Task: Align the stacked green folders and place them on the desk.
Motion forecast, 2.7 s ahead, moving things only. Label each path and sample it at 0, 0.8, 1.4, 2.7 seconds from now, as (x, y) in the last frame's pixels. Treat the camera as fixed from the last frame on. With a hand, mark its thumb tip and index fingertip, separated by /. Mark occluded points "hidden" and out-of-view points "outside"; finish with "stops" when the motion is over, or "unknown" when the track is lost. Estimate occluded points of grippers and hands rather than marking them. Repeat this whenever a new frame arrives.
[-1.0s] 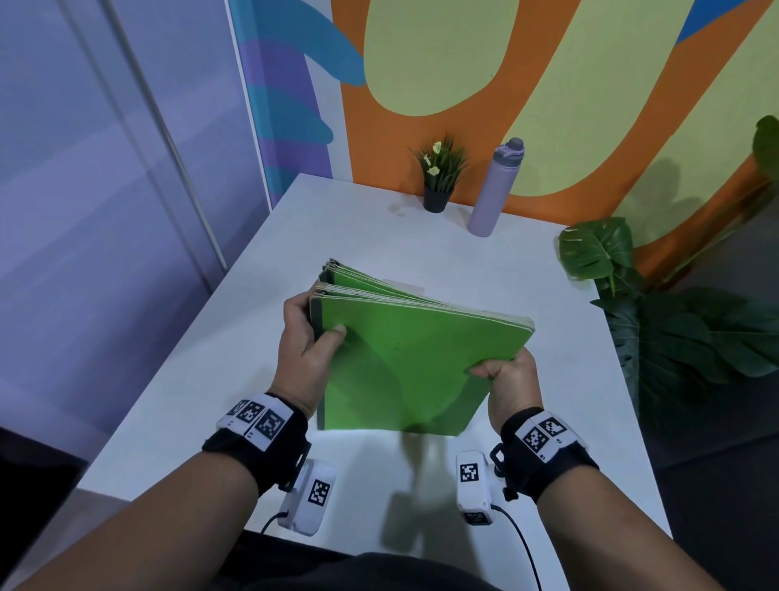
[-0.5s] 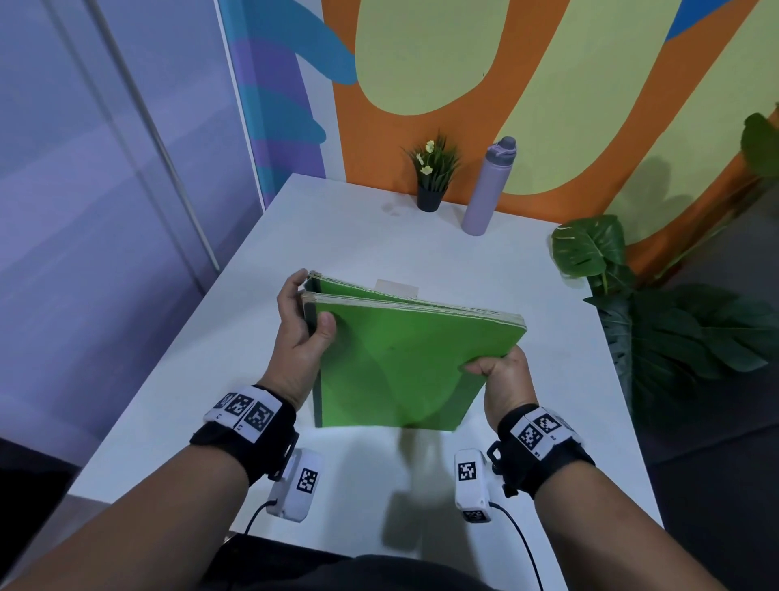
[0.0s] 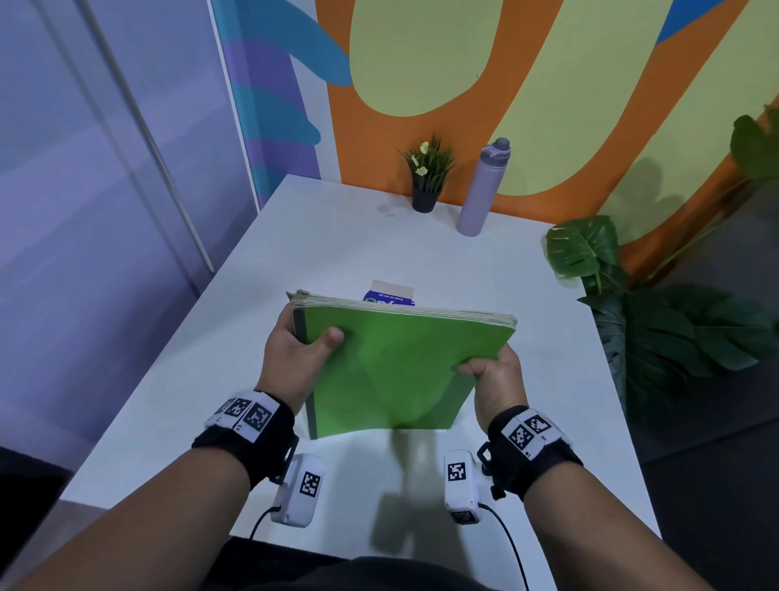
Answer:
stack of green folders: (393, 363) (395, 359) (383, 323) (459, 278)
left hand: (346, 329)/(326, 306) (340, 357)/(328, 331) (330, 318)/(318, 315) (363, 331)/(350, 306)
right hand: (460, 372)/(459, 338) (474, 330)/(476, 325) (461, 343)/(459, 332) (512, 327)/(507, 313)

